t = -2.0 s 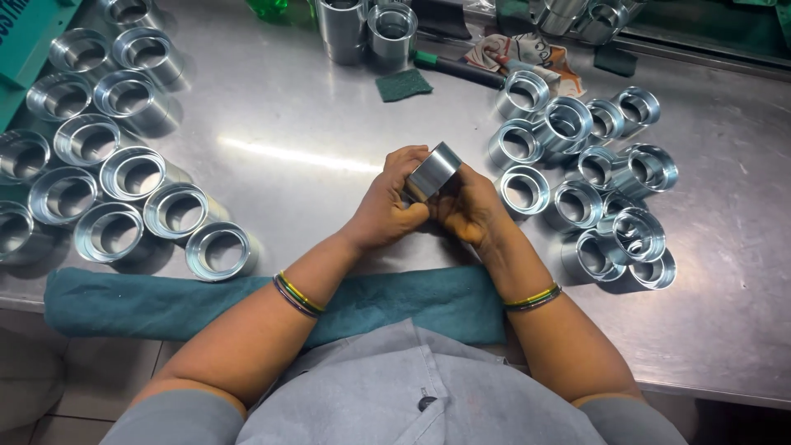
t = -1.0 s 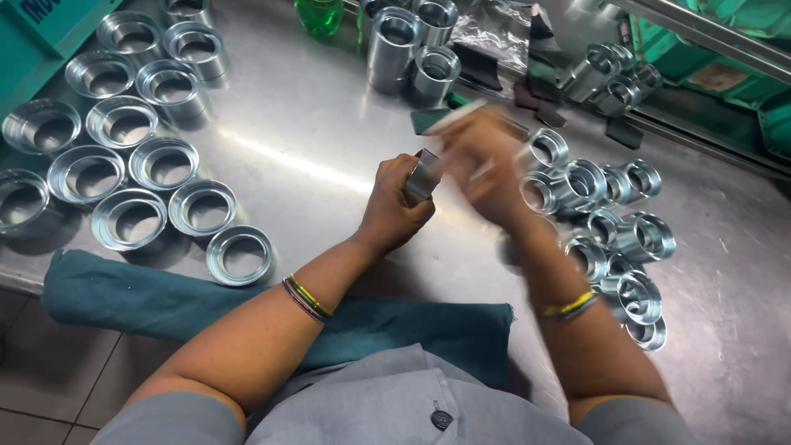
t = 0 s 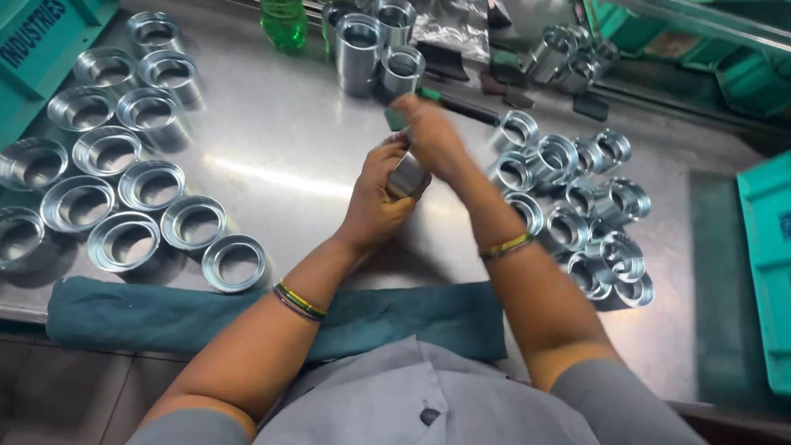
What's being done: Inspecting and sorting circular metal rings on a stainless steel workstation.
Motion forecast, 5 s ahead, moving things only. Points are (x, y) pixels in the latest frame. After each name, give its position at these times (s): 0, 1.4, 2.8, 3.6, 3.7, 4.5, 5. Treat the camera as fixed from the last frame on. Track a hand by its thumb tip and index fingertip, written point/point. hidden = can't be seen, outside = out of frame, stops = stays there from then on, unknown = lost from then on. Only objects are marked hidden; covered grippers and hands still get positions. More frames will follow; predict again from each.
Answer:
shiny metal ring: (408, 174) (438, 189) (476, 222) (517, 235) stops
white and orange rag: hidden (411, 161) (426, 175) (424, 180) (422, 180) (402, 137) (402, 137)
shiny metal ring: (234, 263) (234, 263) (234, 263) (322, 236) (355, 215) (429, 185) (431, 192)
left hand: (417, 195)/(408, 157) (428, 227)/(433, 180) (415, 182)/(412, 184) (328, 221)/(323, 231) (352, 193)/(365, 195) (411, 222)/(421, 178) (413, 228)/(423, 179)
right hand: (404, 126)/(403, 111) (445, 191)/(430, 178) (463, 256)/(471, 244) (448, 214)/(455, 187) (449, 191)/(451, 177) (451, 167)/(407, 190) (438, 178)/(419, 180)

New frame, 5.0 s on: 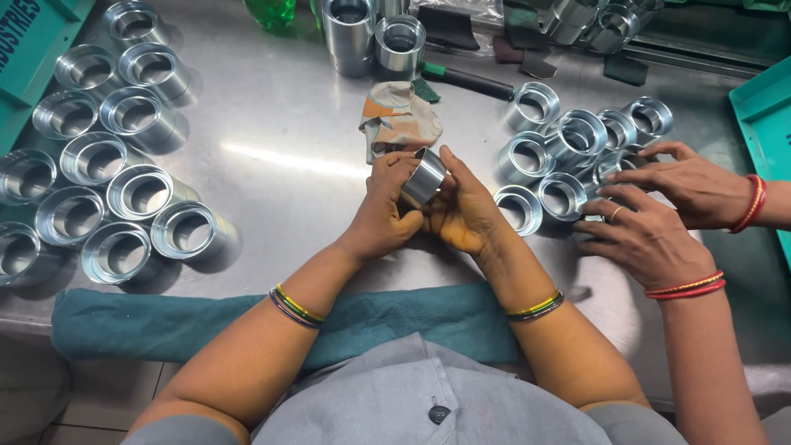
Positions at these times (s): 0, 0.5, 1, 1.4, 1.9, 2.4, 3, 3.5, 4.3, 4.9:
white and orange rag: (399, 119) (399, 119) (399, 119) (399, 119) (399, 119) (382, 117) (398, 121) stops
shiny metal ring: (424, 179) (417, 176) (409, 176) (408, 173) (395, 192) (445, 193) (509, 197) stops
shiny metal ring: (134, 25) (134, 25) (134, 25) (134, 25) (134, 25) (134, 25) (153, 28) (166, 59) (322, 134) (313, 125)
shiny metal ring: (94, 159) (94, 159) (94, 159) (94, 159) (94, 159) (94, 159) (94, 159) (103, 155) (116, 149) (134, 168)
wide shiny metal ring: (23, 177) (23, 177) (23, 177) (23, 177) (23, 177) (23, 177) (23, 177) (31, 173) (45, 168) (71, 164)
left hand: (416, 216)/(422, 163) (415, 207)/(416, 156) (414, 207)/(413, 165) (375, 150)/(397, 165) (371, 155)/(409, 152) (364, 132)/(357, 123) (165, 36)/(117, 22) (202, 74)/(178, 65) (173, 134)/(119, 119) (349, 157)/(327, 137)
right hand: (436, 161)/(419, 164) (422, 178)/(417, 152) (421, 173)/(409, 154) (434, 155)/(414, 169) (401, 207)/(396, 169) (440, 216)/(449, 203) (440, 243)/(447, 223) (425, 238)/(433, 216) (449, 222)/(457, 205) (441, 216)/(451, 196)

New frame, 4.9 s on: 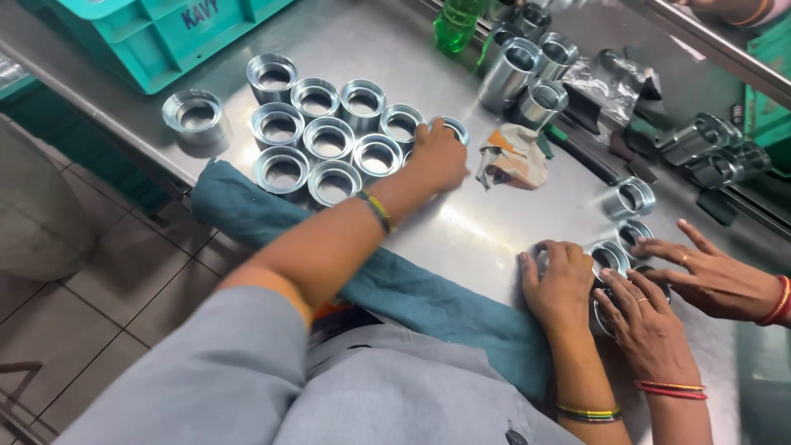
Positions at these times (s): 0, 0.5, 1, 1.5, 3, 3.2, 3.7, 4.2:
shiny metal ring: (449, 133) (521, 180) (552, 213) (548, 217) (561, 221) (560, 224) (552, 210) (616, 254)
left hand: (467, 173)/(455, 149) (519, 207)/(527, 184) (532, 240)/(550, 212) (525, 241)/(548, 213) (527, 249)/(554, 218) (531, 248)/(554, 219) (514, 182)/(531, 201) (475, 190)/(442, 184)
right hand: (527, 257)/(543, 245) (567, 206)/(532, 208) (566, 214)/(553, 198) (573, 213)/(545, 206) (574, 210)/(557, 194) (574, 209)/(558, 195) (572, 220)/(549, 222) (587, 264)/(599, 265)

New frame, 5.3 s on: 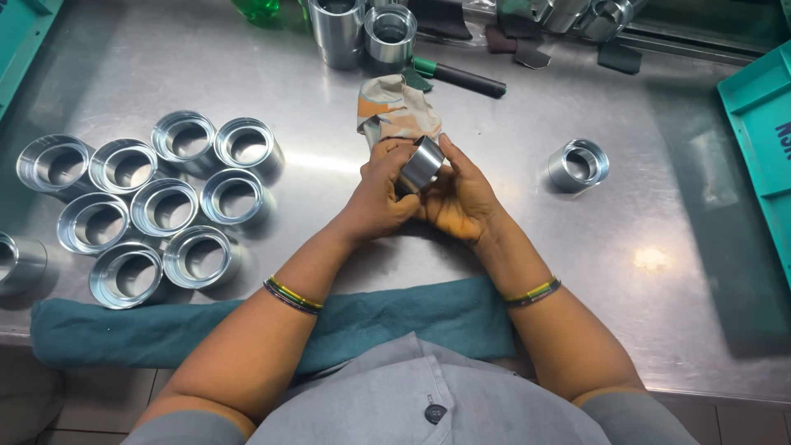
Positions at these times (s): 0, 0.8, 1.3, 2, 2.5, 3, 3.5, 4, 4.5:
white and orange rag: (398, 110) (398, 110) (398, 110) (398, 110) (400, 117) (468, 63) (477, 84) stops
shiny metal ring: (421, 164) (391, 141) (389, 138) (535, 146) (610, 156) stops
shiny metal ring: (246, 145) (246, 145) (246, 145) (288, 141) (317, 141) (310, 134) (378, 133) (391, 134) (384, 141)
rolled teal towel: (274, 329) (274, 329) (274, 329) (274, 329) (274, 329) (274, 329) (274, 329) (279, 326) (335, 352)
left hand: (414, 196)/(421, 148) (403, 172)/(399, 129) (378, 135)/(386, 129) (366, 158)/(323, 110) (354, 157)/(343, 146) (353, 145)/(338, 133) (395, 158)/(389, 136) (418, 143)/(405, 125) (413, 155)/(406, 129)
right hand: (434, 147)/(407, 151) (396, 144)/(397, 109) (426, 122)/(406, 130) (515, 158)/(534, 153) (399, 156)/(395, 141) (432, 116)/(438, 93) (440, 151)/(444, 139) (412, 276)/(417, 257) (505, 274)/(502, 247)

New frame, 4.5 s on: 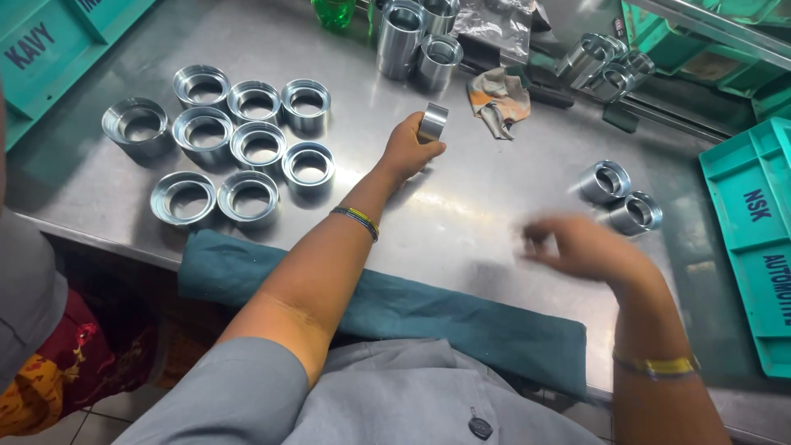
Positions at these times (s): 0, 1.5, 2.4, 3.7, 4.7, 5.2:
shiny metal ring: (433, 122) (461, 129) (446, 132) (604, 161) stops
shiny metal ring: (305, 103) (305, 103) (305, 103) (431, 124) (445, 116) (429, 134)
left hand: (445, 148)/(440, 126) (454, 162)/(456, 121) (447, 138)/(447, 135) (427, 147)/(424, 106) (441, 150)/(444, 121) (405, 100)/(381, 107)
right hand: (520, 257)/(517, 234) (460, 131)/(459, 108) (469, 131)/(450, 134) (457, 105)/(418, 113) (453, 116)/(448, 95) (432, 153)/(436, 157)

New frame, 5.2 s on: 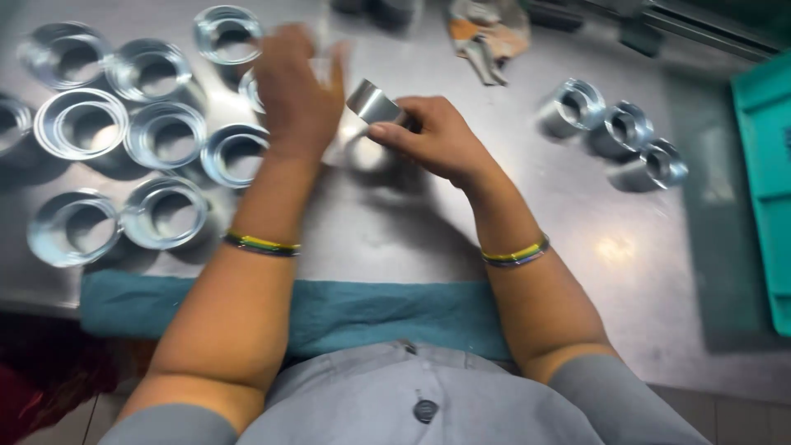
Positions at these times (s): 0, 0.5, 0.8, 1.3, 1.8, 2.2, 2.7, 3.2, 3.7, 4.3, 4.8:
shiny metal ring: (376, 106) (551, 71) (589, 74) stops
shiny metal ring: (256, 89) (349, 75) (403, 84) (422, 95) (421, 92) (391, 92) (487, 100) (551, 100) stops
shiny metal ring: (229, 38) (229, 38) (229, 38) (229, 38) (229, 38) (229, 38) (278, 54) (433, 107) (420, 106) (434, 88) (384, 92)
left hand: (344, 57)/(318, 69) (374, 101)/(358, 78) (404, 124)/(403, 81) (410, 142)/(425, 84) (412, 138)/(423, 78) (391, 80)/(396, 88) (346, 87)/(299, 62) (417, 138)/(423, 87) (412, 143)/(421, 87) (419, 140)/(425, 79) (393, 90)/(400, 100)
right hand: (383, 129)/(393, 129) (535, 102)/(548, 90) (435, 86)/(465, 44) (435, 71)/(418, 58) (435, 73)/(421, 53) (431, 84)/(409, 100) (464, 121)/(479, 118) (432, 83)/(423, 68) (437, 78)/(410, 69) (430, 90)/(422, 57) (432, 94)/(410, 109)

